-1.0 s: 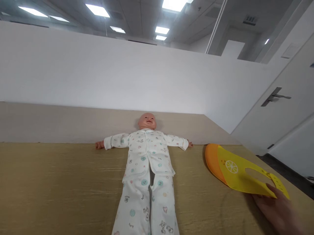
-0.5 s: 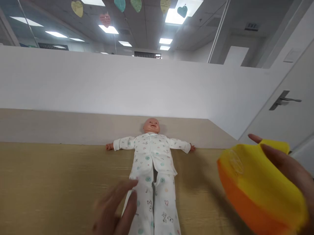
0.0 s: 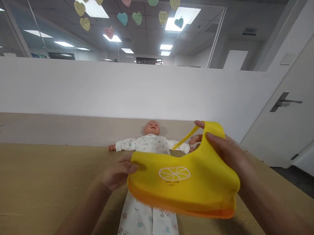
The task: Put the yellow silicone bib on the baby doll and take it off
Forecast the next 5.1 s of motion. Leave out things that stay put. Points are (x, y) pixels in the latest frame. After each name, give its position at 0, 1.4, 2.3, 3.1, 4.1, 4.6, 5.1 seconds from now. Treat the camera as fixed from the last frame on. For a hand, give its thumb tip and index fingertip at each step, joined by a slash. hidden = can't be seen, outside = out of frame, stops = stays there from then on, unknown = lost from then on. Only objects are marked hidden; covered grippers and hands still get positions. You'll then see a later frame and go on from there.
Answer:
yellow and orange silicone bib: (182, 180) (153, 147) (153, 149) (153, 151) stops
left hand: (137, 169)/(145, 163) (144, 130)/(146, 131) (143, 132)/(147, 130) (142, 129)/(145, 126) (146, 134)/(146, 131) (143, 134)/(140, 129) (143, 133)/(143, 128)
right hand: (207, 132)/(198, 122) (162, 128)/(160, 126) (157, 132)/(155, 131) (154, 132)/(152, 132) unknown

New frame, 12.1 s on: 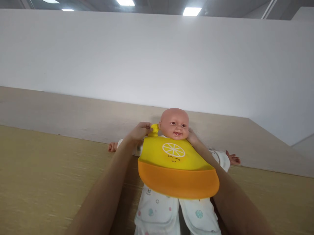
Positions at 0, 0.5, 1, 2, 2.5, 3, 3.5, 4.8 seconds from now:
yellow and orange silicone bib: (175, 163) (176, 164) (176, 164) (173, 167) (171, 166) (171, 165) (170, 163) (168, 151)
left hand: (156, 132)/(154, 132) (154, 131)/(155, 132) (155, 126)/(157, 128) (160, 123)/(161, 127) (159, 123)/(159, 128) (156, 129)/(158, 132) (155, 131)/(158, 133) (155, 135)/(153, 133)

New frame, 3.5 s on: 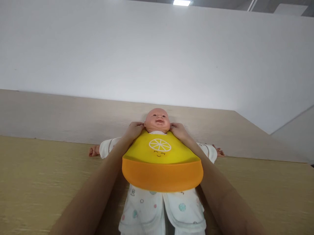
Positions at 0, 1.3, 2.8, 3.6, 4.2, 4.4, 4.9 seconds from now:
yellow and orange silicone bib: (160, 159) (157, 147) stops
left hand: (144, 128)/(148, 130) (143, 132)/(141, 130) (129, 156)/(134, 148) (129, 158)/(135, 147) (128, 156)/(133, 144) stops
right hand: (169, 130)/(165, 130) (177, 134)/(177, 129) (176, 136)/(174, 128) (176, 133)/(175, 131) stops

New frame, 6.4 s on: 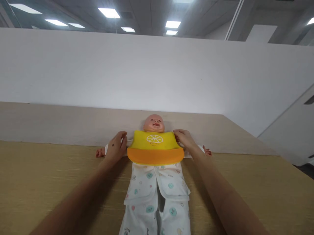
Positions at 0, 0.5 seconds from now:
left hand: (126, 137)/(128, 134) (141, 122)/(144, 125)
right hand: (173, 132)/(172, 134) (167, 126)/(163, 128)

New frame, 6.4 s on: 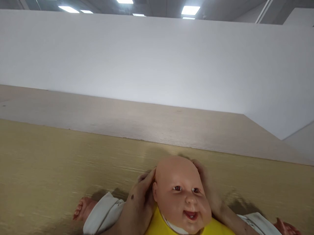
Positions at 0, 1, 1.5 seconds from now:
yellow and orange silicone bib: (182, 232) outside outside

